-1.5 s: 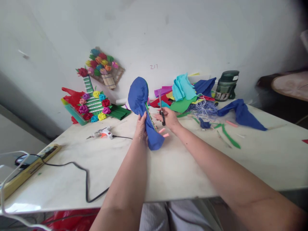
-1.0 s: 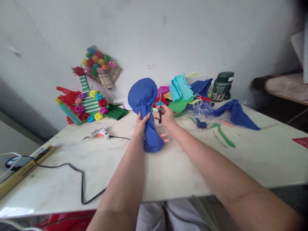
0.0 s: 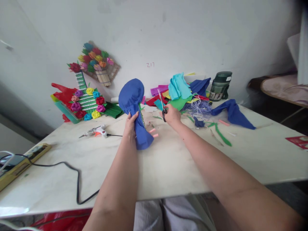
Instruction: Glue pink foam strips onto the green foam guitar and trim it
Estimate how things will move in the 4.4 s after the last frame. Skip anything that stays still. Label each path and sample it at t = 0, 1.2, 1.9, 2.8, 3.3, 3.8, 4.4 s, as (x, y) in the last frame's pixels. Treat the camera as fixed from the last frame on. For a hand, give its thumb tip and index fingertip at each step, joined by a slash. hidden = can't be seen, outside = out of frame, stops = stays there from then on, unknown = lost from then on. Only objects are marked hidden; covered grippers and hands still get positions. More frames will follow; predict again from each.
blue-backed foam guitar with pink strips: (137, 114) (143, 115) (146, 121) (143, 122) stops
black-handled scissors: (163, 107) (171, 116) (171, 116) (171, 116) (164, 116) (165, 116) (155, 110)
left hand: (140, 112)/(137, 110) (148, 113)/(145, 109) (150, 113)/(149, 113) (145, 114)/(144, 112) (141, 114)/(145, 114) unknown
right hand: (161, 113)/(163, 109) (147, 117)/(152, 124) (149, 123)/(155, 126) (167, 122)/(166, 120) (171, 118)/(171, 117) (172, 120)/(171, 117) (151, 114)/(156, 112)

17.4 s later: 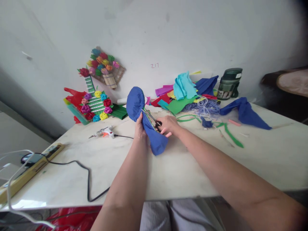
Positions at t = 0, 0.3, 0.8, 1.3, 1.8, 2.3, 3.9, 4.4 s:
left hand: (143, 112)/(148, 112) (143, 112)/(145, 111) (143, 112)/(143, 112) (144, 112)/(145, 111) (148, 112)/(145, 111) (149, 111)/(145, 111) (144, 110)/(145, 110) (144, 111)/(147, 111)
right hand: (155, 126)/(156, 124) (155, 125)/(155, 124) (155, 125)/(156, 124) (156, 125)/(157, 124) (157, 122)/(157, 121) (158, 121)/(157, 120) (154, 120)/(155, 120) (155, 120)/(155, 117)

